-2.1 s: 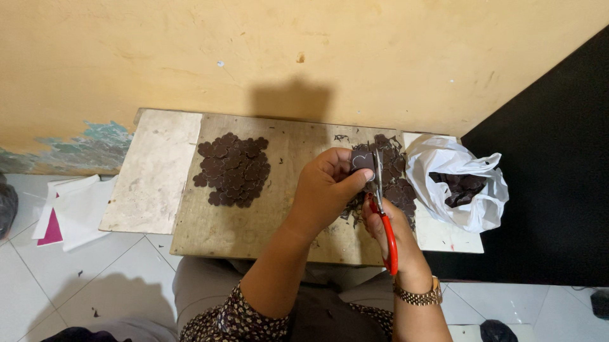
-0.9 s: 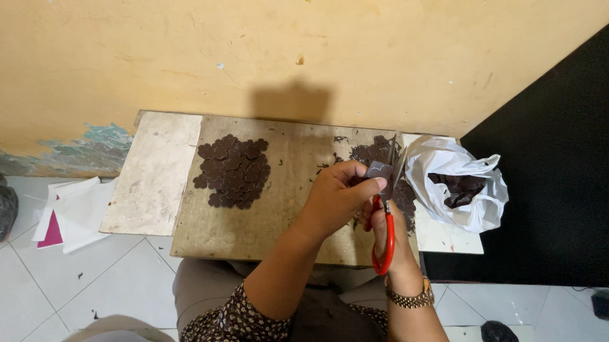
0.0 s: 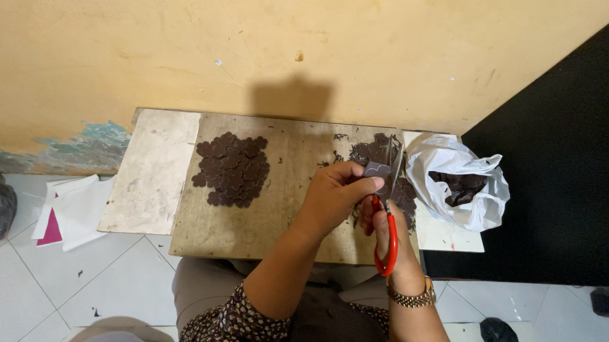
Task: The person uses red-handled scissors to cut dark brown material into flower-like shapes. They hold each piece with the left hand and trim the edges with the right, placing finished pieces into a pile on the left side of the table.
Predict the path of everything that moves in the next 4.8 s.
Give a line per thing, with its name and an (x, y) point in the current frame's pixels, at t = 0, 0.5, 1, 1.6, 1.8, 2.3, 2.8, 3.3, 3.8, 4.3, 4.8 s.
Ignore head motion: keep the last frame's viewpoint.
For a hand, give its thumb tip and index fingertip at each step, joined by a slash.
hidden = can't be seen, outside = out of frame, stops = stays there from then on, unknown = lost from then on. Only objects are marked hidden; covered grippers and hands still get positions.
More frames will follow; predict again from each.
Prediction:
brown piece with flower outline: (378, 172) (371, 174) (362, 168) (364, 167) (359, 165) (363, 167) (363, 167) (362, 164) (368, 164) (364, 167) (358, 164)
left hand: (376, 181)/(369, 189) (367, 176)/(364, 178) (362, 169)/(366, 174) (363, 168)/(367, 169) (362, 167)/(366, 163) (365, 169)/(364, 174) (366, 170)/(365, 172) (363, 167)/(365, 161) (367, 171)/(368, 178) (367, 173)/(366, 179) (362, 171)/(360, 178)
right hand: (383, 211)/(365, 217) (378, 212)/(366, 218) (371, 212)/(360, 218) (377, 207)/(362, 220) (378, 210)/(362, 209) (369, 222)/(354, 213) (374, 215)/(359, 216) (372, 211)/(361, 221) (372, 213)/(359, 214) (377, 218)/(364, 221) (367, 217)/(362, 223)

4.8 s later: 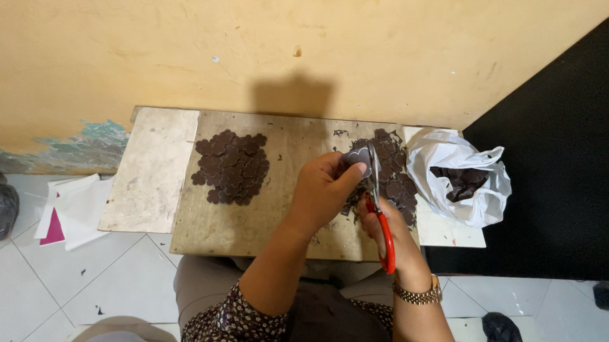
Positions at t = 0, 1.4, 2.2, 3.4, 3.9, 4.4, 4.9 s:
brown piece with flower outline: (358, 161) (358, 161) (366, 169) (372, 170) stops
left hand: (361, 167)/(360, 174) (362, 168)/(360, 177) (369, 175)/(368, 174) (374, 178)/(365, 189) (370, 177)/(367, 185) (371, 181)/(367, 190) (370, 179)/(370, 183)
right hand: (367, 214)/(362, 220) (370, 215)/(363, 220) (373, 222)/(359, 223) (378, 204)/(360, 213) (376, 212)/(356, 213) (376, 218)/(354, 213) (376, 211)/(363, 219)

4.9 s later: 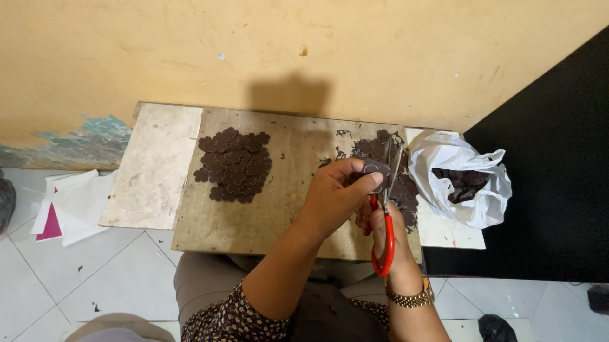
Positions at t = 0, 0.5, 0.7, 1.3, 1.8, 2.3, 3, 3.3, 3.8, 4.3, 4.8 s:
brown piece with flower outline: (376, 173) (379, 172) (379, 171) (366, 168) (358, 164) (360, 157) (367, 161) (371, 160) (364, 160) stops
left hand: (375, 178)/(375, 183) (377, 173)/(375, 180) (376, 172)/(376, 176) (365, 170)/(368, 170) (363, 171)/(362, 166) (364, 173)/(359, 152) (370, 172)/(371, 175) (372, 173)/(371, 182) (365, 170)/(367, 173) (362, 165)/(362, 174) (362, 171)/(361, 177)
right hand: (381, 210)/(367, 218) (383, 221)/(354, 207) (388, 216)/(360, 214) (375, 212)/(366, 223) (366, 207)/(362, 221) (365, 204)/(362, 221) (378, 210)/(361, 217) (378, 211)/(358, 213) (374, 209)/(363, 219) (369, 206)/(362, 219) (370, 214)/(362, 222)

